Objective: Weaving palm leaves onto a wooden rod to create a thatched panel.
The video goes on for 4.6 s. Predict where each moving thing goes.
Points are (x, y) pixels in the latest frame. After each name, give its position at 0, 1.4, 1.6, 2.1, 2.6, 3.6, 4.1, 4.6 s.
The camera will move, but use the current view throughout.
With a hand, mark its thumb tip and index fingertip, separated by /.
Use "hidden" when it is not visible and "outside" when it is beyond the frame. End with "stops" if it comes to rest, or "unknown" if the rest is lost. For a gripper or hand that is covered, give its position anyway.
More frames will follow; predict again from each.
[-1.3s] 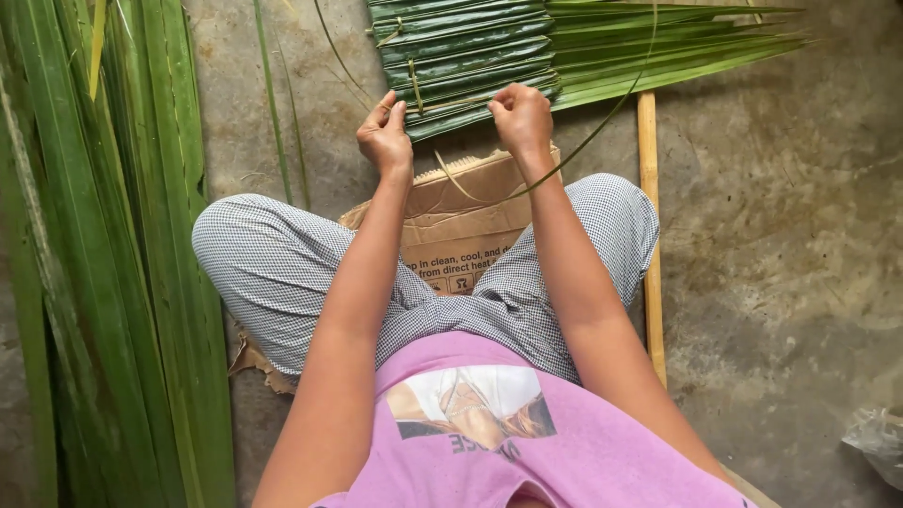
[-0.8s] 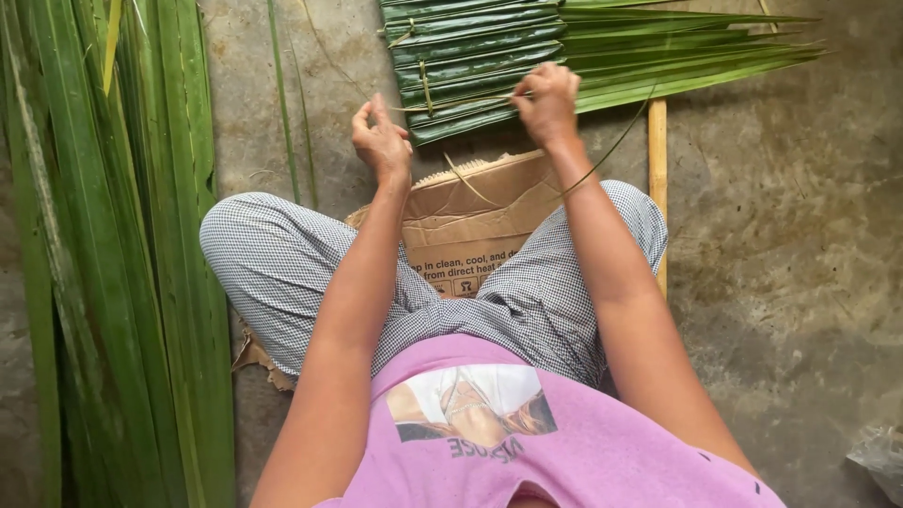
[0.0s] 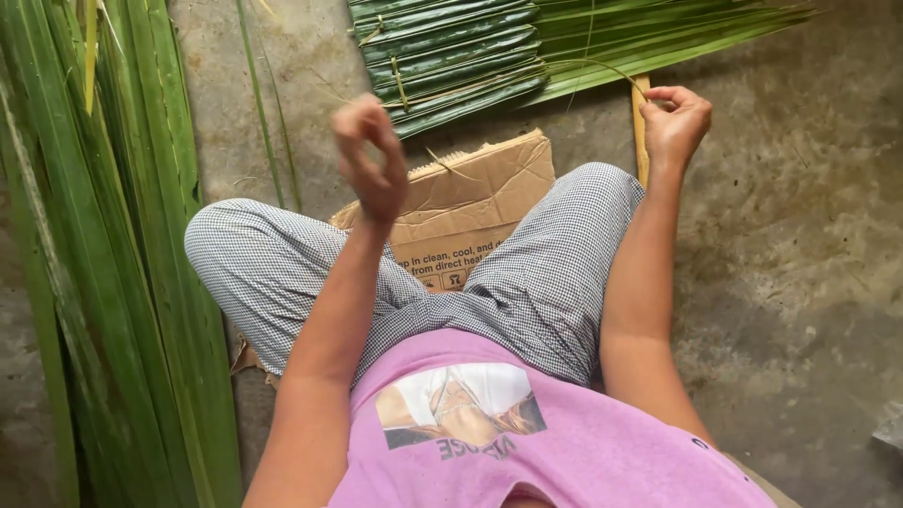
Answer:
long thin green binding strip: (607, 66) (165, 157) (380, 89) (529, 210) (334, 129) (370, 149) (338, 110) (349, 105)
left hand: (388, 126)/(383, 111) (519, 207)/(531, 192) (516, 223)/(535, 220) (551, 236)/(567, 235) (504, 232)/(506, 201) (366, 150)/(380, 154) (218, 97)/(210, 80) (293, 64)/(294, 94)
right hand: (648, 108)/(648, 96) (478, 90)/(477, 81) (442, 109)/(462, 118) (569, 116)/(580, 117) (669, 119)/(703, 79) (383, 140)/(376, 127) unknown

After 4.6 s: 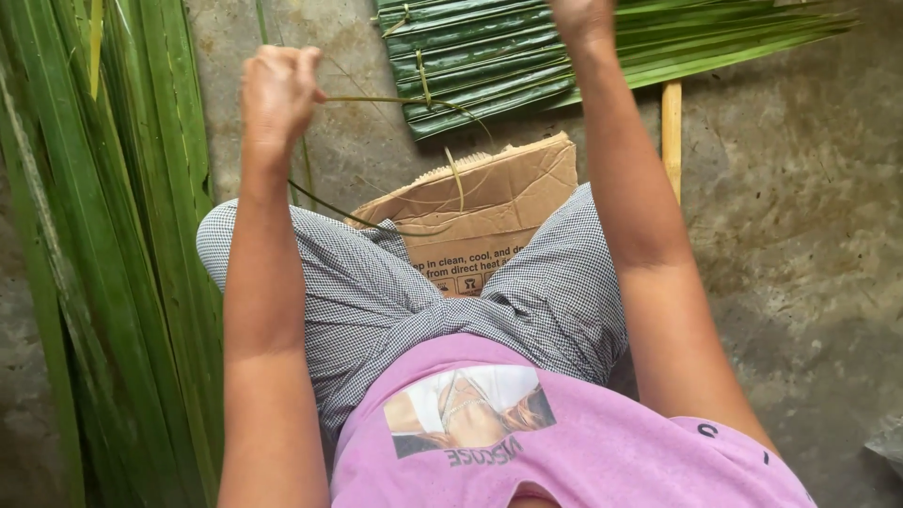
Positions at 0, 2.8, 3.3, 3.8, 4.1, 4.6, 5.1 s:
long thin green binding strip: (364, 99) hidden (432, 3) (435, 2) (427, 38) (486, 47) (505, 79)

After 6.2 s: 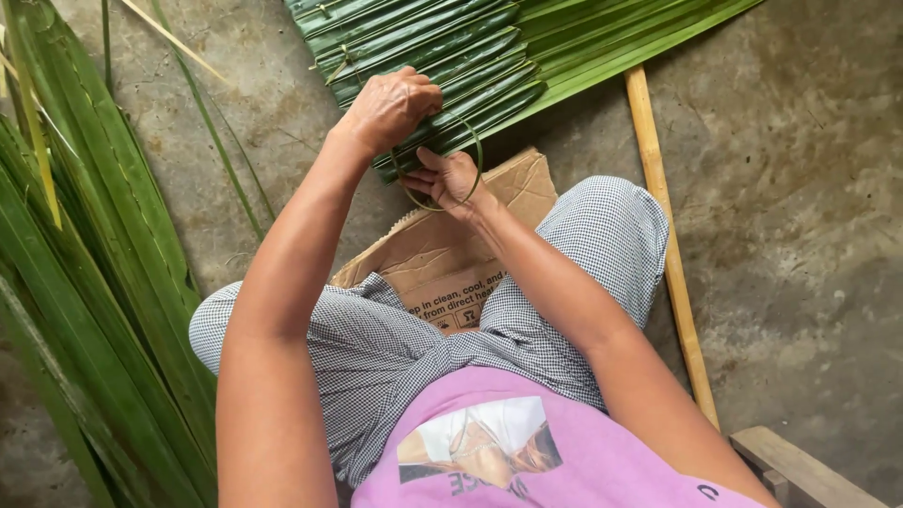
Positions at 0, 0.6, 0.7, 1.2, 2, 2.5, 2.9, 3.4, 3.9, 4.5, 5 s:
long thin green binding strip: (480, 158) (458, 142) (460, 138) (480, 202) (429, 206) (401, 161) (387, 127) (382, 78) (384, 80) (377, 55) (382, 69)
left hand: (430, 103)/(428, 109) (424, 83)/(429, 86) (425, 82)/(430, 85) (458, 132)/(449, 144) (373, 112)/(384, 110) (346, 58)/(345, 61) (381, 22)/(379, 28) (367, 33)/(361, 59) (385, 118)/(383, 115) (384, 58)/(381, 61) (389, 101)/(377, 97)
right hand: (421, 153)/(412, 147) (405, 166)/(408, 152) (404, 165)/(408, 153) (412, 163)/(411, 161) (401, 142)/(402, 148) (401, 145)/(397, 146) (400, 144)/(399, 148) (402, 141)/(402, 150) (404, 142)/(399, 152) (400, 138)/(404, 144) (401, 142)/(395, 152)

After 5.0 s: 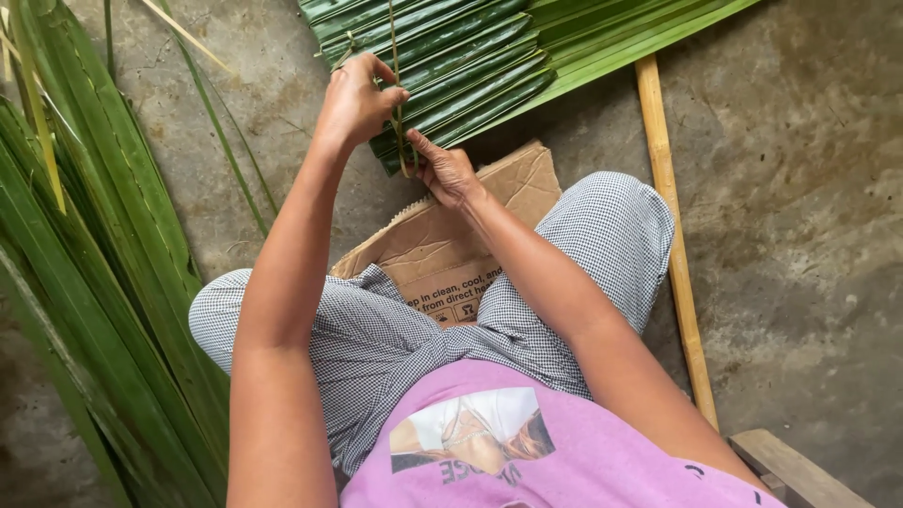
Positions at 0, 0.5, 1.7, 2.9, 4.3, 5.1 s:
long thin green binding strip: (395, 63) (390, 44) (401, 54) (402, 53) (452, 56) (439, 49)
left hand: (402, 96)/(390, 91) (386, 41)/(384, 52) (399, 61)/(394, 63) (399, 70)/(396, 63) (385, 146)/(384, 140) (399, 152)/(389, 157)
right hand: (413, 137)/(407, 147) (413, 137)/(407, 142) (406, 142)/(402, 145) (396, 149)/(397, 150) (387, 172)/(402, 158) (398, 170)/(409, 159)

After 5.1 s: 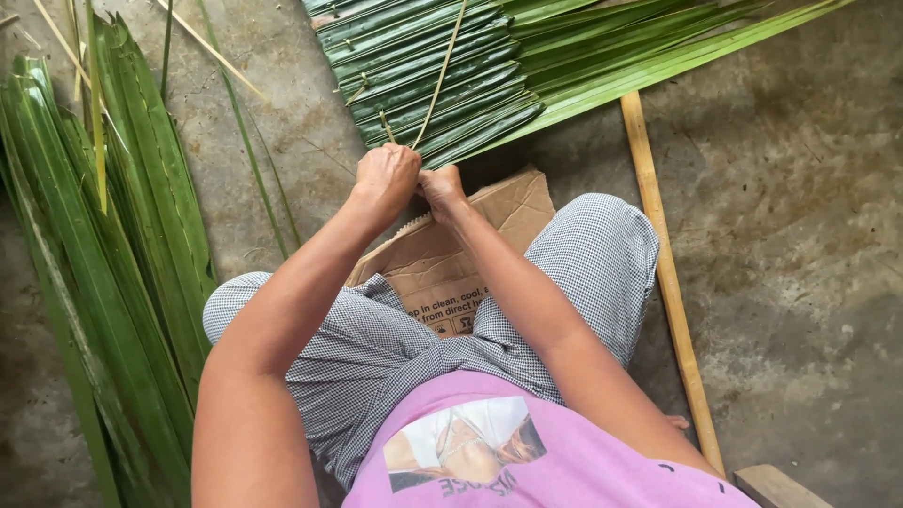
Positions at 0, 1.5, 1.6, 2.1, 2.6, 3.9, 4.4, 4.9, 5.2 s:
long thin green binding strip: (443, 71) (385, 77) (383, 77) (366, 150) (389, 163) (350, 159) (363, 151) (360, 152) (376, 157)
left hand: (404, 160)/(395, 165) (430, 248)/(421, 243) (429, 250)/(418, 247) (406, 243)/(413, 248) (413, 240)/(421, 230) (484, 228)/(493, 222) (466, 228)/(461, 234) (456, 227)/(451, 229) (453, 245)/(447, 241)
right hand: (403, 179)/(414, 171) (434, 256)/(430, 261) (435, 254)/(432, 259) (442, 228)/(429, 233) (466, 196)/(460, 190) (478, 235)/(497, 205) (480, 222)/(472, 216) (477, 222)/(467, 226) (465, 239)/(455, 244)

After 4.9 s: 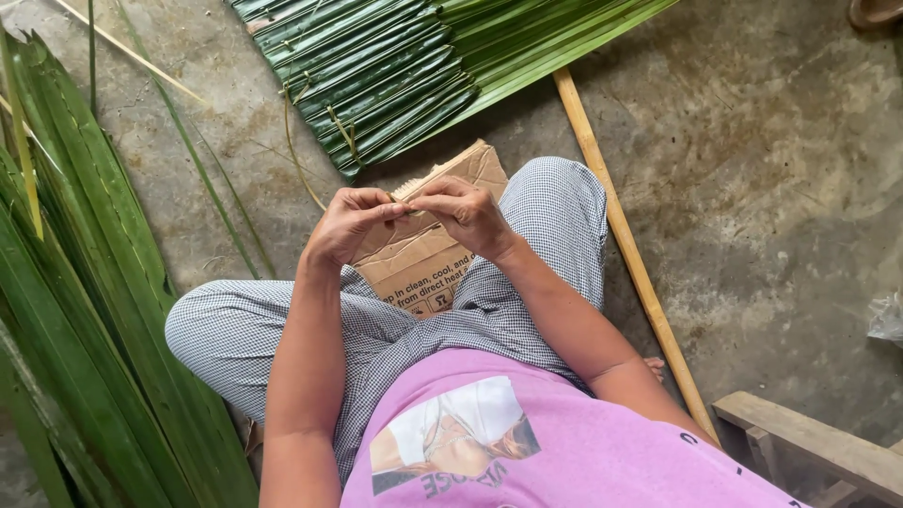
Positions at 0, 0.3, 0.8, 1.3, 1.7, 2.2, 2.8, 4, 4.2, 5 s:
long thin green binding strip: (291, 144) (310, 148) (307, 142) (288, 147) (275, 158) (253, 144) (243, 170) (225, 166) (225, 165) (242, 147)
left hand: (404, 212)/(399, 214) (404, 231)/(398, 229) (411, 220)/(408, 203) (420, 219)/(419, 211) (417, 222)/(412, 213) (421, 231)/(418, 222) (407, 200)/(411, 194) (411, 215)/(416, 213) (415, 221)/(420, 223) (383, 220)/(372, 201)
right hand: (424, 204)/(414, 209) (413, 221)/(403, 228) (421, 215)/(415, 214) (423, 212)/(419, 205) (419, 214)/(413, 201) (425, 223)/(420, 204) (429, 176)/(421, 177) (407, 203)/(404, 215) (409, 212)/(412, 226) (400, 212)/(404, 225)

